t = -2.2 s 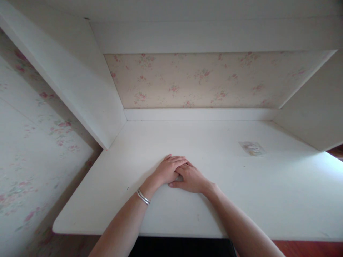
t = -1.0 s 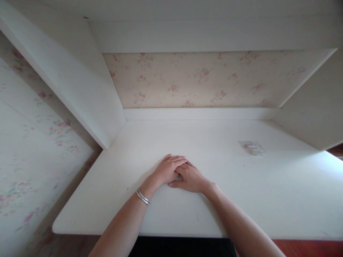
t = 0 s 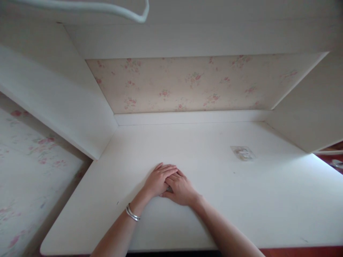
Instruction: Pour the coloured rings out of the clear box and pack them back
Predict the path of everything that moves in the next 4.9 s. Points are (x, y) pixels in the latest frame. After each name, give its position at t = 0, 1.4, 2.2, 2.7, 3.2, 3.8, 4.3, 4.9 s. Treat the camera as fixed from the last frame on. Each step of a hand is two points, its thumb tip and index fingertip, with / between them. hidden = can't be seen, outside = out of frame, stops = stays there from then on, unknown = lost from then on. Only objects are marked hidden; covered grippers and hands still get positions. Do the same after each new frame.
clear plastic box base: (243, 153) (243, 153) (243, 153) (243, 153) (243, 153) (243, 153) (241, 151) (181, 169)
clear plastic box lid: (243, 152) (243, 152) (243, 152) (243, 152) (243, 152) (243, 152) (241, 150) (182, 166)
bunch of coloured rings: (243, 153) (243, 153) (243, 153) (243, 153) (243, 153) (243, 153) (218, 160) (182, 169)
left hand: (167, 180)/(178, 170) (170, 178)/(178, 166) (164, 177)/(175, 166) (165, 174)/(176, 167) (166, 176)/(175, 168) (171, 175)/(175, 167) (171, 175)/(175, 168) (184, 181)/(174, 156)
right hand: (161, 195)/(161, 181) (164, 193)/(164, 183) (161, 187)/(160, 179) (161, 186)/(162, 180) (161, 190)/(159, 176) (205, 156)/(202, 150) (235, 150)/(242, 145) (179, 167)/(180, 155)

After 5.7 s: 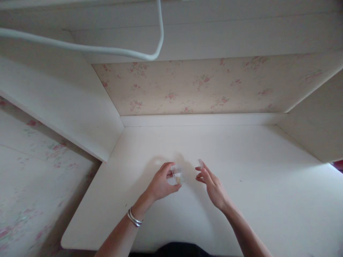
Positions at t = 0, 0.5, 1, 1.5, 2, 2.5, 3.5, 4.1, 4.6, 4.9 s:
clear plastic box base: (174, 176) (153, 148) (152, 146) (174, 171) (178, 177) (181, 179) (188, 191) (193, 184) (232, 156) (236, 156)
clear plastic box lid: (202, 167) (219, 188) (216, 187) (188, 173) (184, 172) (184, 175) (188, 189) (194, 182) (232, 154) (236, 154)
bunch of coloured rings: (176, 176) (165, 161) (156, 150) stops
left hand: (180, 186)/(177, 165) (152, 155)/(159, 142) (152, 151)/(154, 137) (182, 180)/(172, 163) (187, 185)/(178, 167) (183, 191)/(177, 169) (182, 179)/(184, 178) (181, 181)/(183, 175) (182, 186)/(186, 184) (185, 188)/(188, 185)
right hand: (204, 170)/(199, 161) (227, 186)/(217, 179) (222, 185)/(214, 178) (187, 176)/(189, 162) (183, 178)/(186, 163) (186, 183)/(188, 167) (195, 180)/(189, 183) (201, 181)/(196, 174) (237, 152)/(235, 152) (242, 152)/(242, 153)

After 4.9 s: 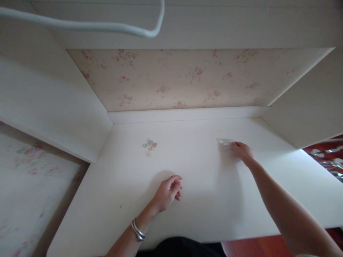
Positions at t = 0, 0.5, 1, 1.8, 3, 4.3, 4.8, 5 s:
bunch of coloured rings: (150, 146) (150, 143) (159, 144) (174, 146) stops
left hand: (181, 182)/(183, 180) (156, 152)/(157, 149) (169, 149)/(169, 143) (152, 151)/(152, 148) unknown
right hand: (232, 143)/(232, 144) (216, 173)/(212, 171) (205, 176)/(202, 173) (205, 177)/(201, 174) (205, 177)/(202, 176) (177, 160)/(176, 154) (176, 158)/(173, 153) (177, 158)/(173, 151)

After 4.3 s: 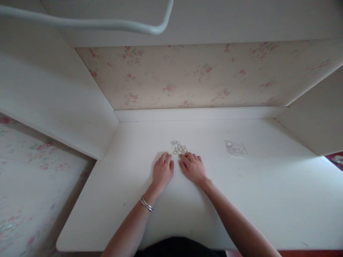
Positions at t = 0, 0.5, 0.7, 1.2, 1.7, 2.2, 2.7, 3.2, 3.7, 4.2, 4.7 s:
yellow ring: hidden hidden hidden hidden hidden (172, 154) (174, 166) (171, 168) stops
yellow ring: hidden hidden hidden hidden hidden (182, 153) (182, 153) (182, 153) (181, 157) (172, 167) (170, 168)
left hand: (172, 161)/(173, 156) (175, 162)/(177, 154) (175, 162)/(177, 154) (176, 163)/(178, 155) (176, 162)/(176, 154) (173, 158)/(174, 156) (174, 167)/(175, 168) (169, 169)/(171, 170) (167, 168)/(169, 168) (165, 166)/(167, 165) (165, 166)/(167, 165)
right hand: (182, 162)/(181, 156) (181, 160)/(178, 154) (182, 160)/(179, 152) (183, 160)/(180, 154) (184, 160)/(182, 155) (190, 166)/(187, 166) (189, 170)/(186, 170) (185, 163)/(184, 159) (183, 161)/(182, 163) (174, 170)/(172, 170) (174, 171)/(170, 170)

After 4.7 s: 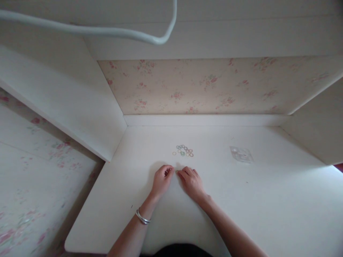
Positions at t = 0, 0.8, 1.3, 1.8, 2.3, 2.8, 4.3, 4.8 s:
yellow ring: (174, 153) (175, 154) (179, 171) stops
left hand: (173, 169)/(174, 169) (176, 156)/(177, 156) (178, 170)/(180, 171) (178, 173)/(180, 174) (176, 170)/(178, 172) (173, 168)/(174, 168) (174, 162)/(174, 162) (181, 154)/(181, 154)
right hand: (181, 174)/(178, 174) (201, 174)/(197, 174) (200, 174)/(197, 175) (200, 174)/(196, 174) (199, 172)/(195, 172) (189, 160)/(187, 161) (195, 178)/(190, 177) (195, 176)/(191, 177)

